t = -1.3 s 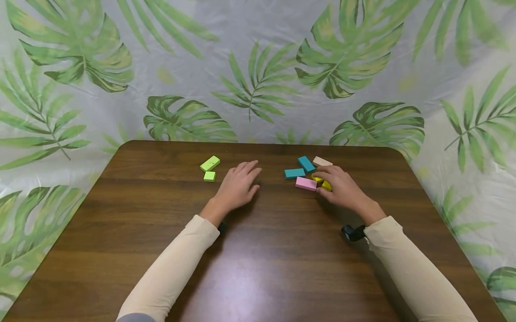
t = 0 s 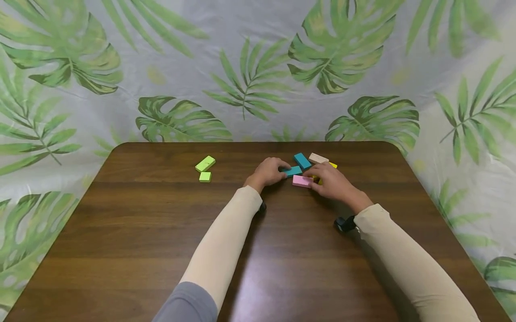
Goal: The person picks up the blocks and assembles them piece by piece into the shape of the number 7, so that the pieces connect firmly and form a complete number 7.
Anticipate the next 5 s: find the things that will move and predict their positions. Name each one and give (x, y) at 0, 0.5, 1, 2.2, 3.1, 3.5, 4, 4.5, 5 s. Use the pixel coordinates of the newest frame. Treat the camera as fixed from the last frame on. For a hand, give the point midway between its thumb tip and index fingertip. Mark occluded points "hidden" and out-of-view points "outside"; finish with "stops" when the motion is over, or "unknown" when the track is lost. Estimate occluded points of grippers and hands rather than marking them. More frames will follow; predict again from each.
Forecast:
teal rectangular block: (292, 171) (292, 171) (284, 175) (262, 201) (255, 204) stops
pink rectangular block: (302, 181) (302, 181) (302, 181) (301, 181) (291, 179) (293, 174) (291, 171) (287, 169) (285, 170)
left hand: (291, 170) (291, 172) (284, 177) (265, 202) (257, 206) (254, 209) stops
right hand: (308, 180) (309, 183) (309, 184) (308, 183) (298, 177) (299, 171) (296, 169) (293, 167) (290, 168)

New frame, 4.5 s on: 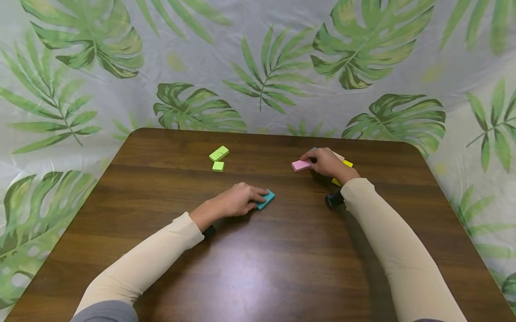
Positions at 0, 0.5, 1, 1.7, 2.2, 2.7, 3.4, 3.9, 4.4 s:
pink rectangular block: (302, 165) (299, 166) (298, 167) (290, 170) (284, 174) (281, 177) (277, 185) (277, 186) (275, 190)
right hand: (308, 163) (304, 164) (304, 165) (296, 166) (290, 169) (286, 172) (281, 180) (281, 181) (279, 184)

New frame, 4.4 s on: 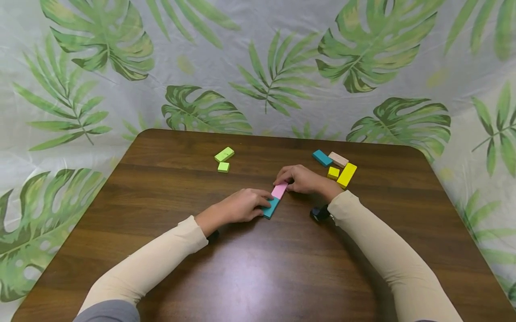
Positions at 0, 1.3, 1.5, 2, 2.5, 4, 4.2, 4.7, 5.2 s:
right hand: (283, 185) (284, 185) (283, 185) (284, 185) (284, 185) (284, 186) (285, 186) (315, 168) (346, 167)

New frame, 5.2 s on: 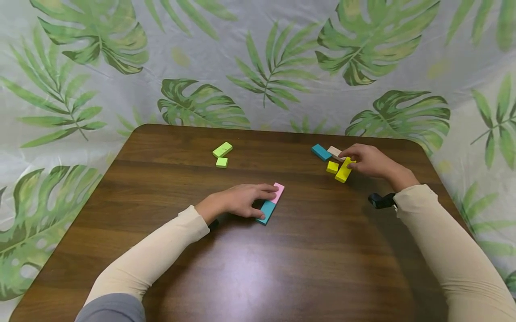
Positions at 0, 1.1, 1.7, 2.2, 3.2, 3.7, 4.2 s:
right hand: (345, 162) (337, 167) (337, 167) (336, 167) (343, 162) (327, 154) (330, 153)

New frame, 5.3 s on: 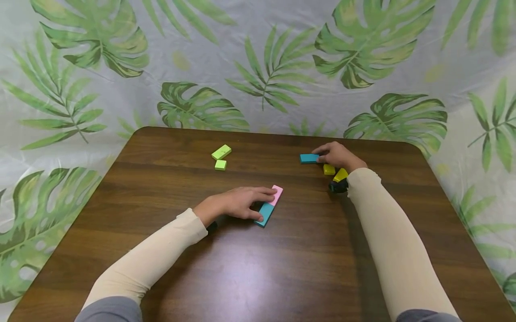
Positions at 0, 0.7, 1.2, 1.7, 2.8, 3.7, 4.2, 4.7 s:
teal rectangular block: (310, 158) (310, 159) (308, 161) (302, 162) (289, 168) (283, 178) stops
right hand: (318, 157) (317, 157) (316, 158) (310, 158) (295, 164) (288, 173) stops

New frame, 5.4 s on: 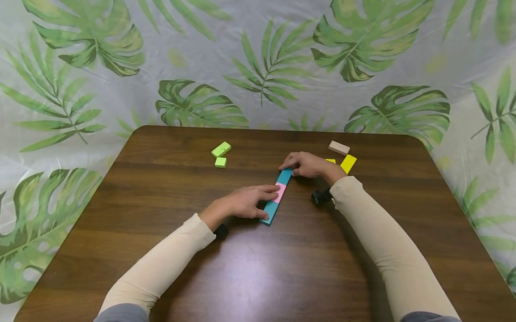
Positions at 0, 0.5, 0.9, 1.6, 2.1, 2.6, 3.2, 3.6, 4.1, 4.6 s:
right hand: (288, 172) (289, 171) (288, 172) (288, 172) (288, 172) (289, 172) (289, 172) (288, 172) (289, 171) (329, 152)

